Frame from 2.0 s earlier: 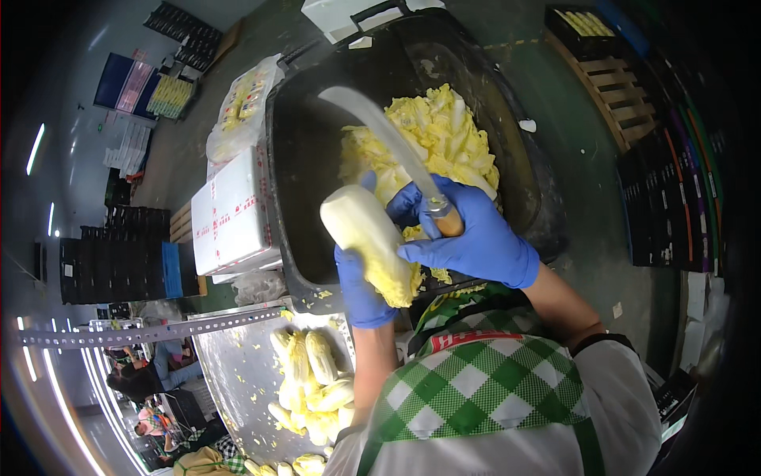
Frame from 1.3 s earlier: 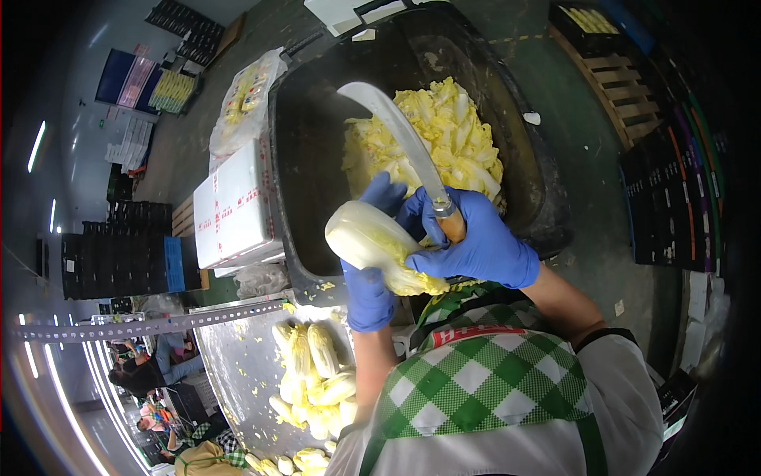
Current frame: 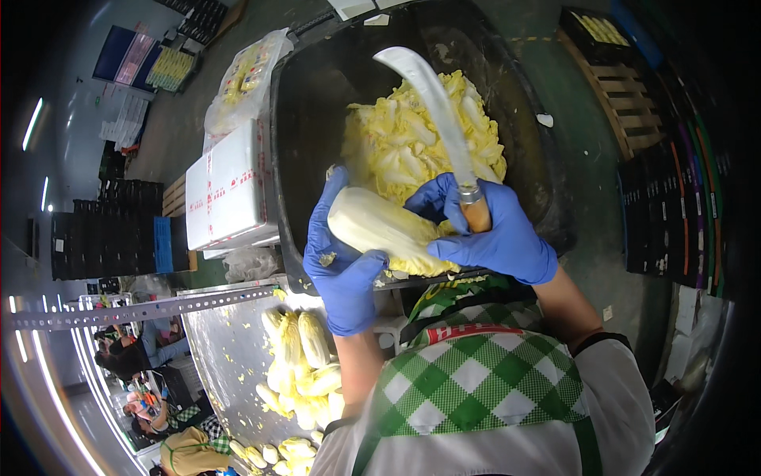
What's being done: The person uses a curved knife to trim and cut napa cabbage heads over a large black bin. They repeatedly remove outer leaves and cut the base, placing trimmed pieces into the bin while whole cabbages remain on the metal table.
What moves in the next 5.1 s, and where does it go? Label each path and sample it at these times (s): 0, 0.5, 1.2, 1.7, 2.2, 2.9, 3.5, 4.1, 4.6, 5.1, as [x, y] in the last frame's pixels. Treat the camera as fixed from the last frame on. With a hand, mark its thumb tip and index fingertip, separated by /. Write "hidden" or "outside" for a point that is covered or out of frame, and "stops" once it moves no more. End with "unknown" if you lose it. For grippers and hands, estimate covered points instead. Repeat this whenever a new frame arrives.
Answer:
curved knife with wooden handle: [452, 137] hidden hidden hidden hidden [543, 126] [400, 102] [459, 20] [363, 305] [400, 131]
napa cabbage head: [386, 232] [393, 222] [333, 251] [327, 266] [336, 257] [376, 234] [377, 237] [377, 249] [350, 277] [335, 318]
left hand: [390, 253]/[341, 186] [410, 252]/[360, 182] [297, 269]/[310, 192] [308, 298]/[296, 193] [261, 270]/[301, 194] [324, 239]/[340, 203] [387, 250]/[327, 208] [399, 269]/[374, 206] [378, 290]/[344, 246] [358, 337]/[324, 280]

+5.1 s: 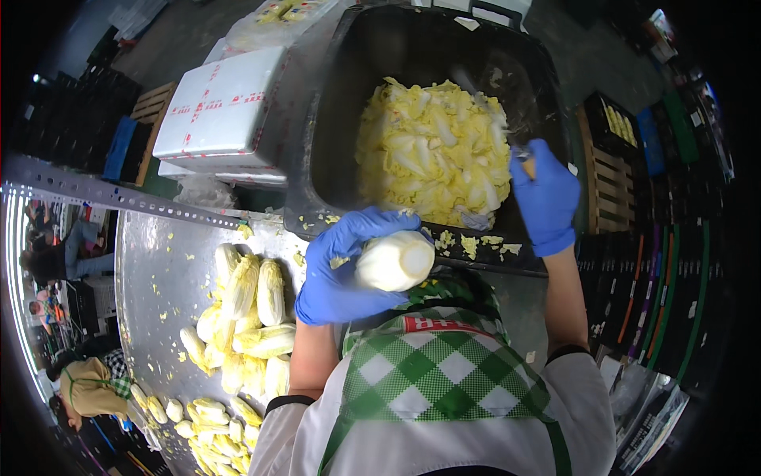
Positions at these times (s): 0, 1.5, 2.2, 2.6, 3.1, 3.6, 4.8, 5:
curved knife with wooden handle: [497, 119] [209, 272] [219, 273] [245, 238] [204, 182] hidden [381, 230] [395, 228]
napa cabbage head: [195, 349] [195, 349] [195, 349] [195, 352] [181, 343] [171, 288] [375, 193] [395, 194]
left hand: [415, 290]/[398, 216] [150, 377]/[148, 304] [177, 346]/[162, 306] [193, 317]/[173, 321] [182, 331]/[170, 335] [174, 279]/[155, 270] [412, 217]/[369, 152] [427, 216]/[393, 159]
right hand: [503, 162]/[520, 167] [230, 340]/[228, 320] [237, 323]/[236, 316] [258, 294]/[259, 290] [218, 309]/[230, 255] [131, 216]/[163, 38] [436, 203]/[458, 206] [450, 206]/[474, 207]

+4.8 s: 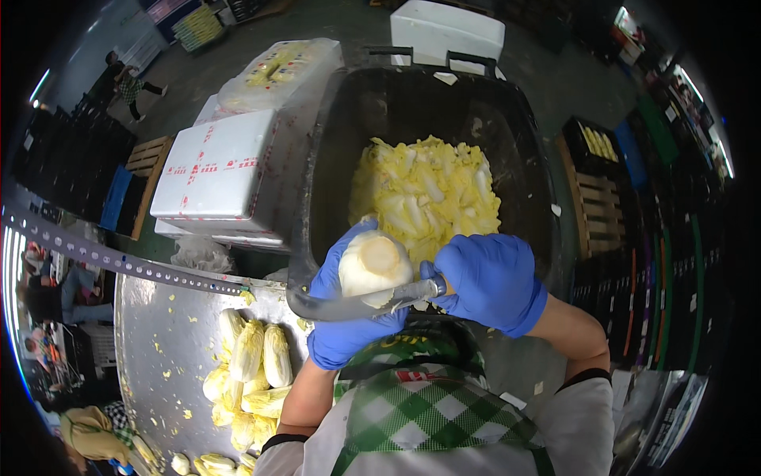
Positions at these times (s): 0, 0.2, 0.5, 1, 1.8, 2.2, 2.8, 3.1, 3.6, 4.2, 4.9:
curved knife with wooden handle: [383, 301] [396, 298] [424, 283] [451, 254] [523, 197] [496, 183] [540, 194] [497, 207] [496, 177] [479, 190] [451, 188]
napa cabbage head: [375, 268] [394, 266] [427, 265] [454, 248] [468, 204] [459, 218] [485, 200] [435, 217] [408, 224] [396, 222] [378, 233]
left hand: [410, 286]/[366, 230] [423, 283]/[389, 234] [449, 284]/[425, 236] [469, 269]/[444, 226] [473, 215]/[424, 185] [422, 203]/[426, 190] [343, 168]/[321, 158] [425, 241]/[406, 187] [401, 222]/[385, 193] [398, 252]/[387, 190] [399, 256]/[373, 201]
right hand: [431, 272]/[450, 273] [443, 273]/[465, 272] [471, 273]/[485, 266] [486, 252]/[498, 245] [485, 231]/[497, 222] [480, 240]/[474, 211] [485, 217]/[501, 219] [432, 240]/[450, 225] [444, 230]/[454, 226] [412, 246]/[432, 233] [427, 221]/[434, 216]

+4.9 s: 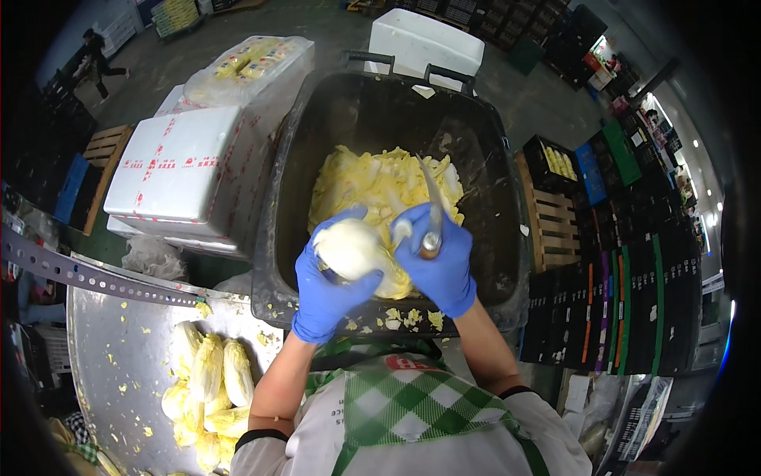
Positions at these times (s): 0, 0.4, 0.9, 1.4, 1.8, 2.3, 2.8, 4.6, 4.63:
curved knife with wooden handle: [434, 208] [417, 204] [444, 231] [512, 229] [472, 230] [459, 223] [478, 202] [457, 219] [458, 219]
napa cabbage head: [357, 252] [361, 245] [397, 260] [434, 244] [379, 269] [389, 271] [405, 243] [359, 239] [357, 240]
left hand: [380, 278]/[352, 217] [359, 247]/[351, 190] [376, 243]/[379, 221] [388, 213]/[403, 197] [408, 306]/[365, 234] [391, 295]/[369, 253] [397, 273]/[370, 209] [333, 240]/[355, 193] [339, 242]/[350, 194]
right hand: [405, 240]/[415, 236] [386, 282]/[395, 254] [411, 298]/[424, 262] [441, 269]/[458, 262] [402, 299]/[431, 284] [402, 282]/[420, 273] [419, 251]/[433, 243] [389, 302]/[408, 274] [389, 300]/[411, 276]

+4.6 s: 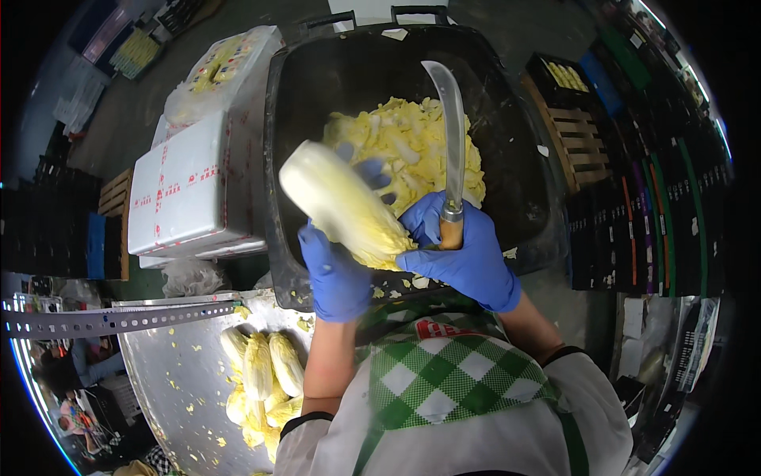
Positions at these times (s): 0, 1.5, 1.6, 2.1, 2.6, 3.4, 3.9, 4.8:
curved knife with wooden handle: [454, 155] [458, 104] [456, 116] [436, 157] [443, 169] [491, 149] [462, 166] [478, 181]
napa cabbage head: [346, 207] [364, 237] [366, 235] [377, 246] [353, 245] [378, 251] [370, 252] [359, 277]
left hand: [317, 217]/[330, 161] [397, 253]/[370, 194] [393, 254]/[363, 191] [361, 230]/[347, 200] [344, 265]/[335, 199] [400, 269]/[369, 216] [367, 267]/[350, 184] [381, 299]/[342, 258]
right hand: [400, 262]/[418, 230] [443, 161]/[456, 134] [439, 183]/[449, 149] [407, 252]/[414, 231] [419, 269]/[444, 254] [439, 221]/[448, 200] [422, 272]/[420, 243] [433, 268]/[465, 255]

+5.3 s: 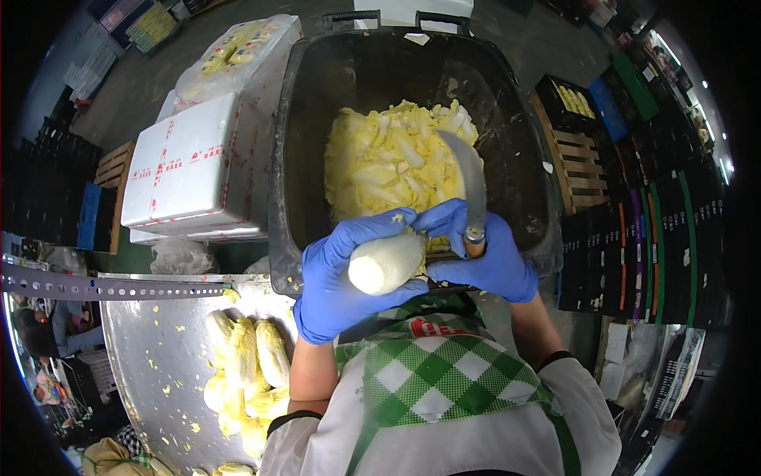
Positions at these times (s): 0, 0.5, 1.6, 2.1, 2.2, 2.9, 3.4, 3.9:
curved knife with wooden handle: [474, 196] [487, 187] [393, 185] [357, 187] [405, 152] [388, 252] [388, 255] [401, 249]
napa cabbage head: [385, 263] [398, 250] [202, 445] [202, 445] [202, 445] [202, 445] [202, 445] hidden
napa cabbage head: [241, 352] [241, 352] [244, 350] [261, 301] [276, 274] [396, 204] [406, 224] [419, 226]
left hand: [421, 294]/[393, 227] [424, 278]/[397, 208] [264, 364]/[233, 356] [267, 350]/[213, 288] [282, 335]/[204, 245] [427, 234]/[380, 175] [432, 251]/[399, 207] [438, 254]/[408, 210]
right hand: [432, 268]/[445, 239] [423, 277]/[455, 254] [384, 246]/[390, 248] [345, 285]/[326, 238] [366, 270]/[346, 211] [450, 230]/[468, 227] [450, 242]/[463, 233] [451, 248]/[465, 233]

